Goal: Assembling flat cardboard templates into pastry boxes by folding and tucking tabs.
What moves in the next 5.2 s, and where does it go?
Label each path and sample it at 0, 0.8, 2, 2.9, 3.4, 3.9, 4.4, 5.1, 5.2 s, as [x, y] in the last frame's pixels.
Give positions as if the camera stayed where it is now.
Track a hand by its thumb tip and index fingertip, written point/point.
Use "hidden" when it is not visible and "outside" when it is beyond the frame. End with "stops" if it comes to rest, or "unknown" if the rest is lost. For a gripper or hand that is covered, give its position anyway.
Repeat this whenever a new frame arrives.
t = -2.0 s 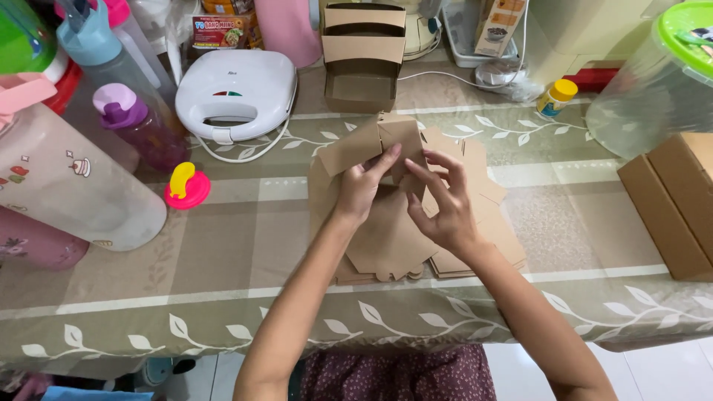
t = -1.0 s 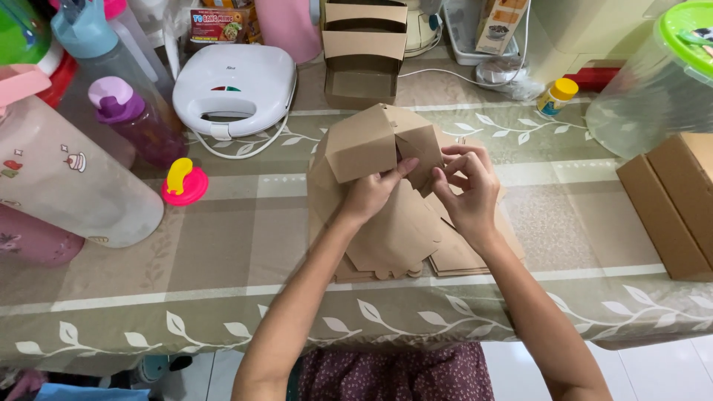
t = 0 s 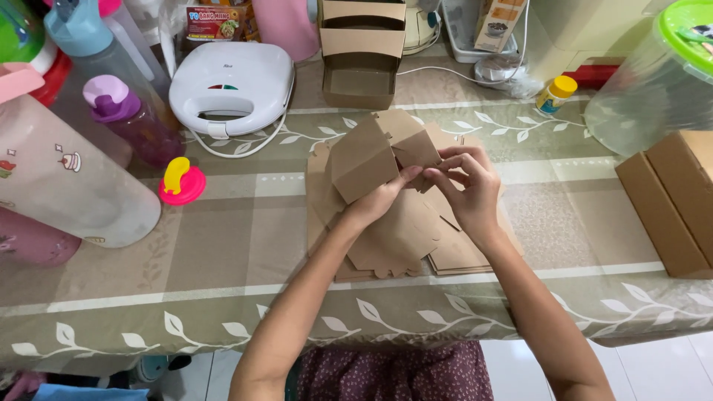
brown cardboard pastry box: [383, 154] [385, 155] [415, 146] [384, 156] [390, 153] [388, 152] [391, 149] [383, 156] [385, 157]
left hand: [418, 162]/[414, 172] [424, 165]/[416, 181] [422, 171]/[431, 142] [412, 173]/[408, 168] [418, 175]/[408, 176] [416, 170]/[407, 166] [416, 171]/[411, 168] stops
right hand: [428, 169]/[441, 170] [424, 171]/[434, 165] [444, 175]/[475, 118] [420, 171]/[426, 177] [435, 164]/[442, 164] [434, 169]/[438, 160] [430, 168]/[436, 166] [428, 168]/[428, 166] [431, 165]/[430, 164]

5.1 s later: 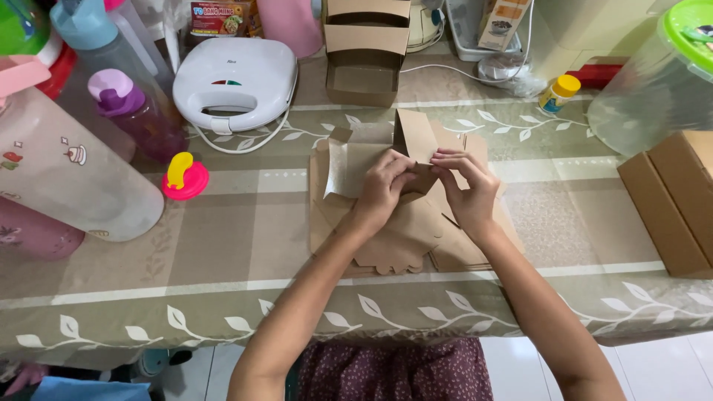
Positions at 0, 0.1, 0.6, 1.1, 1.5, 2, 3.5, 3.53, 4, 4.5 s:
brown cardboard pastry box: [387, 153] [388, 153] [391, 134] [394, 135] [394, 135] [395, 140] [426, 139] [425, 138] [412, 133] [415, 138]
left hand: [416, 172]/[415, 167] [419, 170]/[417, 167] [406, 153]/[401, 157] [411, 154]/[402, 161] [421, 166]/[409, 172] [419, 165]/[409, 173] [398, 163]/[394, 158] [398, 164]/[395, 158] [400, 161]/[400, 146] [411, 182]/[408, 171]
right hand: [432, 165]/[432, 163] [434, 162]/[434, 161] [408, 182]/[414, 159] [421, 171]/[433, 173] [422, 170]/[434, 169] [427, 173]/[434, 169] [416, 174]/[423, 159] [418, 173]/[424, 162] [429, 173]/[425, 176] [425, 181]/[427, 185]

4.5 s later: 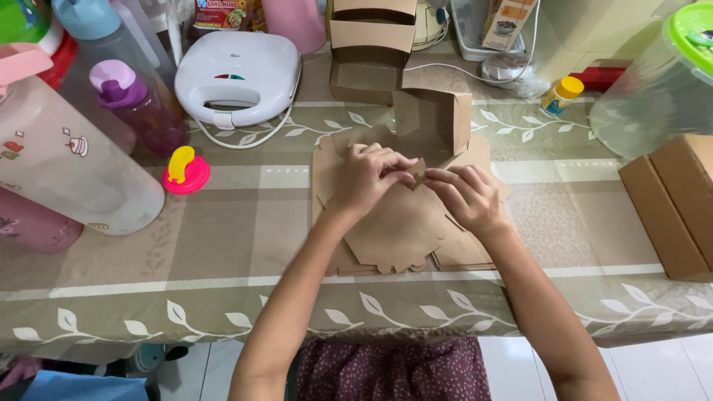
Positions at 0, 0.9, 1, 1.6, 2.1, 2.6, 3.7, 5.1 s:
brown cardboard pastry box: [420, 136] [413, 137] [413, 137] [411, 138] [410, 138] [412, 142] [391, 146] [390, 154]
left hand: [414, 179]/[412, 169] [413, 179]/[415, 172] [413, 182]/[416, 175] [411, 182]/[416, 174] [411, 183]/[414, 176] [409, 188]/[412, 181] [363, 201]/[361, 186] [387, 196]/[381, 188]
right hand: [430, 179]/[431, 182] [425, 183]/[427, 186] [423, 184]/[426, 187] [420, 182]/[427, 188] [418, 185]/[423, 191] [415, 190]/[422, 194] [363, 186]/[363, 190] [418, 201]/[406, 205]

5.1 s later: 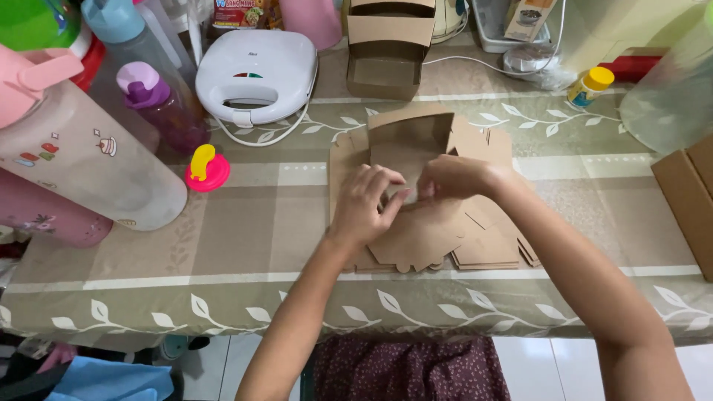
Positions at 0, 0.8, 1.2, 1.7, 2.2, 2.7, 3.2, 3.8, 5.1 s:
brown cardboard pastry box: [410, 151] [421, 144] [419, 144] [419, 144] [417, 146] [413, 145] [411, 144] [407, 130] [443, 168]
left hand: [408, 195]/[402, 186] [427, 193]/[423, 197] [430, 190]/[421, 200] [432, 194]/[420, 202] [420, 202]/[427, 193] [425, 215]/[423, 198] [433, 208]/[427, 203] [471, 142]/[459, 142] [405, 152]/[400, 141]
right hand: [438, 198]/[426, 203] [445, 182]/[445, 176] [441, 183]/[433, 181] [435, 190]/[430, 185] [434, 192]/[429, 190] [433, 198]/[433, 194] [433, 187]/[433, 187] [431, 198]/[458, 143] [483, 147]/[471, 146]

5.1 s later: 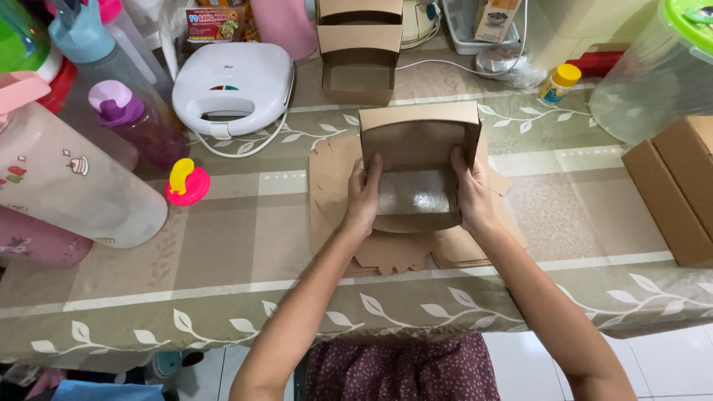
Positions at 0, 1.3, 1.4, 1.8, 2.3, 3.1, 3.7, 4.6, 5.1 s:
brown cardboard pastry box: [419, 169] [333, 167] [334, 164] [341, 161] [361, 155] [367, 186] [358, 193] [358, 200] hidden
stack of nested cardboard boxes: [360, 47] [361, 45] [362, 45] [385, 8] [368, 41] [348, 98] [363, 105] [366, 127] [373, 126]
left hand: [380, 156]/[376, 146] [299, 151]/[296, 156] [297, 152]/[298, 158] [297, 153]/[303, 156] [321, 138]/[316, 140] [317, 140]/[313, 143] [322, 138]/[321, 138] [314, 143]/[312, 145] [322, 146]/[306, 136]
right hand: [455, 147]/[445, 147] [367, 111]/[363, 94] [368, 103]/[363, 94] [397, 72]/[397, 75] [427, 109]/[426, 114] [407, 156]/[392, 167] [417, 173]/[401, 187] [398, 196]/[401, 198] [429, 146]/[450, 123]

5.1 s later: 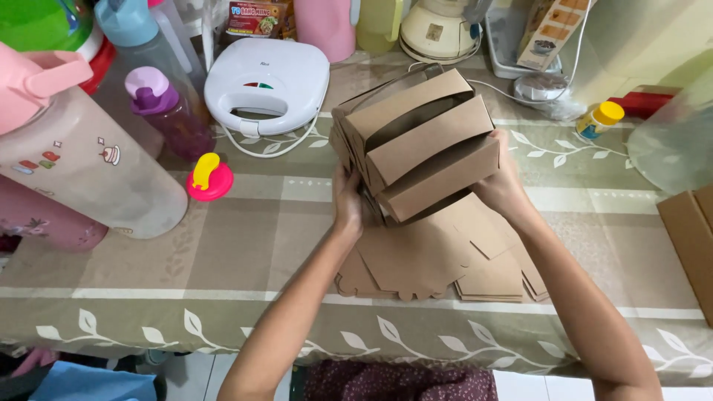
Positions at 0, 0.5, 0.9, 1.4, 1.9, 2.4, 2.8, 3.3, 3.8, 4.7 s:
stack of nested cardboard boxes: [417, 145] [414, 142] [418, 145] [421, 137] [417, 136] [421, 145] [341, 178] [371, 183] [354, 186] [441, 123]
left hand: [356, 156]/[338, 142] [349, 154]/[336, 148] [354, 142]/[340, 140] [352, 142]/[351, 133] [358, 156]/[355, 142] [337, 126]/[335, 116] [343, 134]/[378, 137] [326, 156]/[353, 154] [336, 113]/[358, 112] [391, 173]/[381, 148]
right hand: [463, 169]/[488, 148] [470, 176]/[495, 152] [475, 203]/[495, 176] [468, 221]/[485, 189] [439, 194]/[454, 149] [405, 193]/[416, 134] [394, 196]/[402, 153] [441, 166]/[423, 144] [398, 202]/[400, 157] [469, 125]/[475, 136]

